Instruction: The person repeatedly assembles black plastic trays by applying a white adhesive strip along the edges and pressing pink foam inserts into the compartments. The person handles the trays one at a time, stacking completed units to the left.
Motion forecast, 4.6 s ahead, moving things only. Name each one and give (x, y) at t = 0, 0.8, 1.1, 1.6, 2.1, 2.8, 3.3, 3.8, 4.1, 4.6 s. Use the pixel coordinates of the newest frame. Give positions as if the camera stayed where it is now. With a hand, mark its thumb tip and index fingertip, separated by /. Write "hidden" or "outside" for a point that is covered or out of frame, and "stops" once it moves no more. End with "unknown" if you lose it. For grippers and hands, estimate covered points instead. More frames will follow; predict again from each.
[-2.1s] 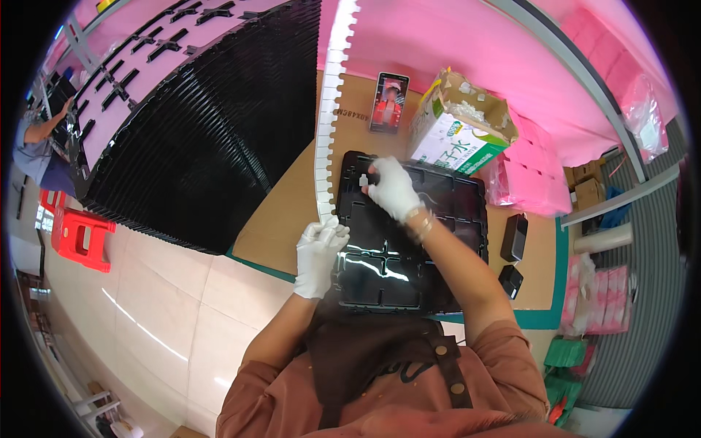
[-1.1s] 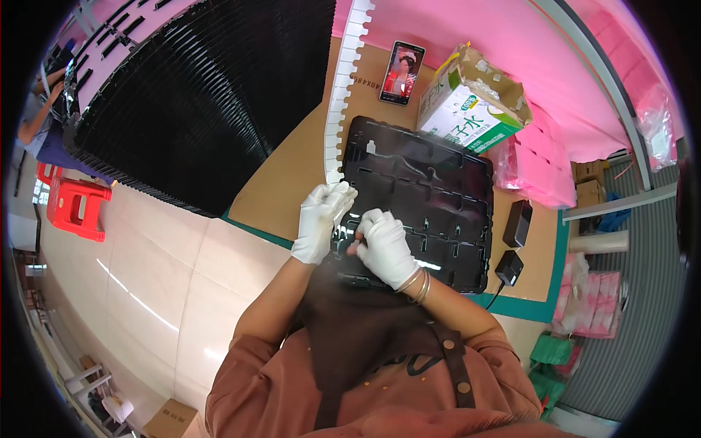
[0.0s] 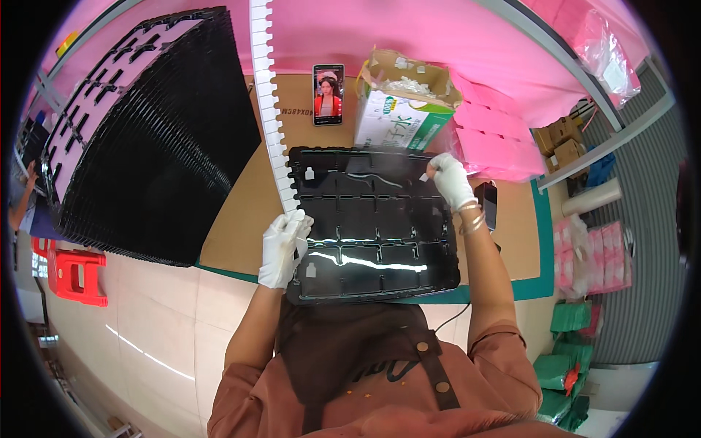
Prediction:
long white strip of adhesive tabs: (269, 118) (280, 117) (267, 119) (259, 125) (258, 125) (258, 124) (257, 128) (261, 112) (263, 115) (262, 119)
small white adhesive tab: hidden hidden hidden (437, 256) (434, 265) (434, 264) (440, 270) hidden hidden hidden
left hand: (300, 215)/(303, 215) (300, 216)/(312, 209) (319, 222)/(327, 213) (287, 216)/(291, 220) (285, 216)/(290, 220) (287, 217)/(290, 218) (288, 218)/(290, 221) (291, 218)/(295, 223) stops
right hand: (431, 174)/(430, 171) (370, 210)/(373, 204) (330, 232)/(332, 227) (446, 252)/(443, 249) (444, 260)/(444, 251) (440, 260)/(440, 256) (449, 268)/(450, 265) (458, 92)/(454, 84) (428, 174)/(425, 170) (424, 176)/(427, 173)

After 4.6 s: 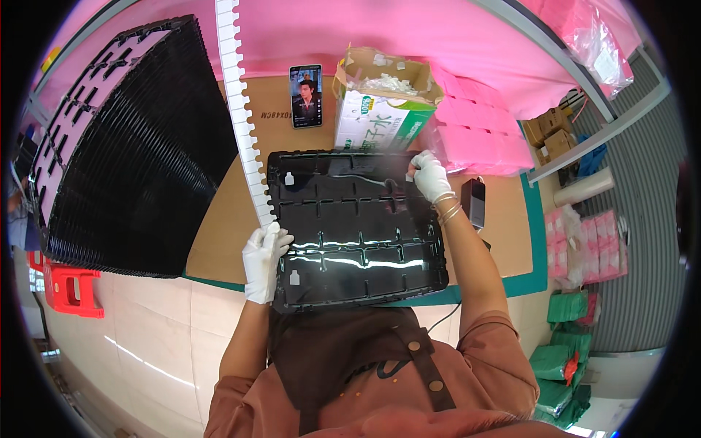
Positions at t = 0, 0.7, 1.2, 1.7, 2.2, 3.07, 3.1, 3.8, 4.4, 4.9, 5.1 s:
long white strip of adhesive tabs: (240, 125) (244, 130) (242, 129) (243, 130) (249, 129) (261, 125) stops
small white adhesive tab: (409, 176) (410, 178) (413, 177) (417, 164) hidden hidden hidden hidden hidden hidden hidden
right hand: (410, 175)/(413, 171) (415, 174)/(416, 171) (415, 175)/(414, 172) (421, 162)/(422, 160) (379, 82)/(370, 78) (304, 168)/(300, 171) (305, 168)/(301, 172) (300, 171)/(299, 172) (305, 177)/(299, 176) (301, 172)/(300, 172) (303, 172)/(301, 174)

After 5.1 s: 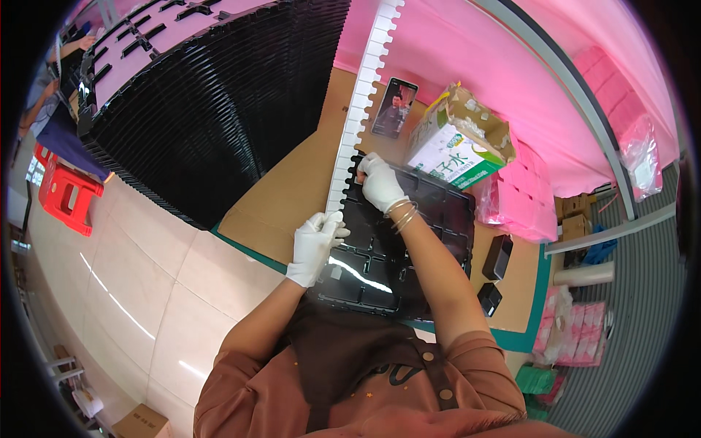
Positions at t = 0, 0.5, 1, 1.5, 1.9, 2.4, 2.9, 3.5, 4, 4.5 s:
long white strip of adhesive tabs: (355, 115) (357, 114) (349, 123) (352, 132) (353, 133) (352, 137) (352, 138) (352, 139) (354, 141) (310, 102)
small white adhesive tab: hidden (365, 183) (476, 148) hidden hidden hidden hidden hidden hidden hidden
small white adhesive tab: (335, 273) (335, 273) (335, 273) (335, 273) (335, 273) (335, 273) hidden hidden (350, 261) hidden
left hand: (338, 214)/(341, 219) (339, 215)/(341, 220) (337, 213)/(338, 219) (340, 213)/(341, 217) (341, 214)/(342, 216) (340, 214)/(342, 217) (341, 213)/(342, 216) (341, 213)/(342, 217) (341, 215)/(342, 218) (288, 212)/(286, 211)
right hand: (367, 175)/(364, 177) (372, 182)/(368, 179) (488, 146)/(481, 137) (352, 274)/(345, 269) (342, 270)/(346, 268) (344, 277)/(346, 273) (343, 274)/(342, 270) (353, 270)/(347, 266) (358, 257)/(360, 256) (528, 142)/(528, 136)

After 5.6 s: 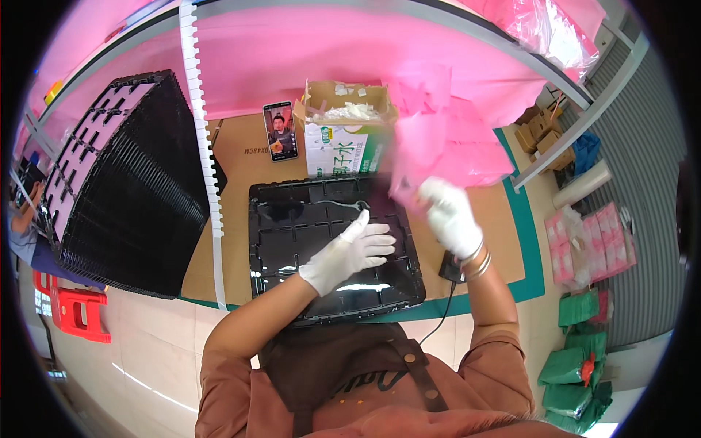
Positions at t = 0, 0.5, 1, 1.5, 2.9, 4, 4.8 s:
black plastic tray: (333, 246) (333, 246) (333, 246) (333, 246) (332, 248) (80, 160) (86, 150)
pink foam insert sheet: (423, 142) (332, 263) (333, 256) (333, 246) (332, 247) (79, 159) (85, 148)
left hand: (363, 211)/(389, 231) (282, 250)/(279, 248) (281, 240)/(269, 219) (277, 233)/(263, 215) (262, 293)/(254, 281) (44, 234)/(43, 240) (191, 237)/(186, 228)
right hand: (434, 207)/(418, 198) (384, 252)/(388, 246) (398, 233)/(402, 232) (395, 222)/(400, 215) (416, 260)/(424, 256) (353, 297)/(348, 291) (318, 294)/(316, 290)

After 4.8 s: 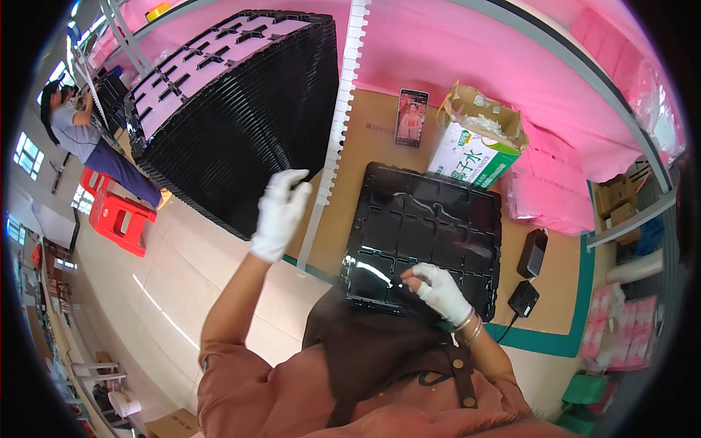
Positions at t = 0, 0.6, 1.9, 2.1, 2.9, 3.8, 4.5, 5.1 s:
long white strip of adhesive tabs: (338, 126) (359, 113) (352, 111) (359, 107) (363, 105) (375, 105) (379, 109) (349, 113)
small white adhesive tab: hidden (377, 208) (390, 187) stops
left hand: (307, 186)/(303, 175) (371, 207)/(374, 211) (367, 196)/(368, 203) (367, 186)/(373, 189) (362, 196)/(365, 200) (400, 184)/(404, 186) (401, 183)/(404, 188) (368, 167)/(373, 175)
right hand: (408, 283)/(406, 277) (380, 218)/(380, 218) (376, 207)/(378, 204) (382, 214)/(387, 212) (489, 213)/(494, 206) (410, 209)/(411, 205) (409, 209)/(409, 207) (403, 224)/(408, 222)

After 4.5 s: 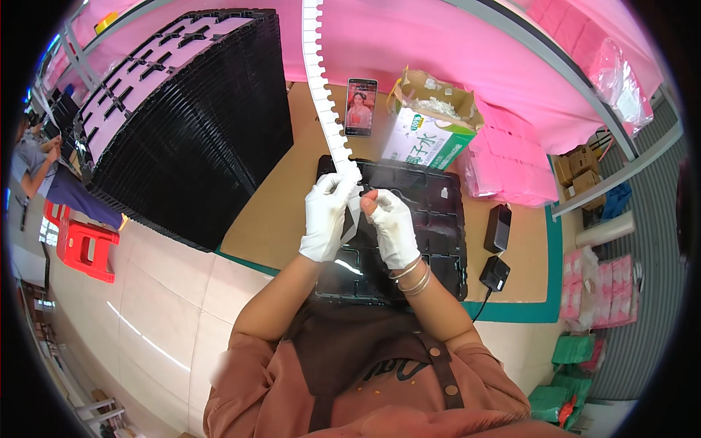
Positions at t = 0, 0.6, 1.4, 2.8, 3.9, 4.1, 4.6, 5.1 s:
long white strip of adhesive tabs: (322, 104) (291, 111) (312, 116) (293, 128) (291, 134) stops
small white adhesive tab: hidden (351, 217) (329, 270) stops
left hand: (352, 177)/(356, 181) (316, 164)/(322, 172) (320, 177)/(326, 182) (320, 228)/(322, 227) stops
right hand: (363, 202)/(363, 199) (359, 218)/(363, 215) (330, 235)/(336, 218) (455, 278)/(457, 270) (454, 278)/(453, 275) (455, 279)/(456, 277) stops

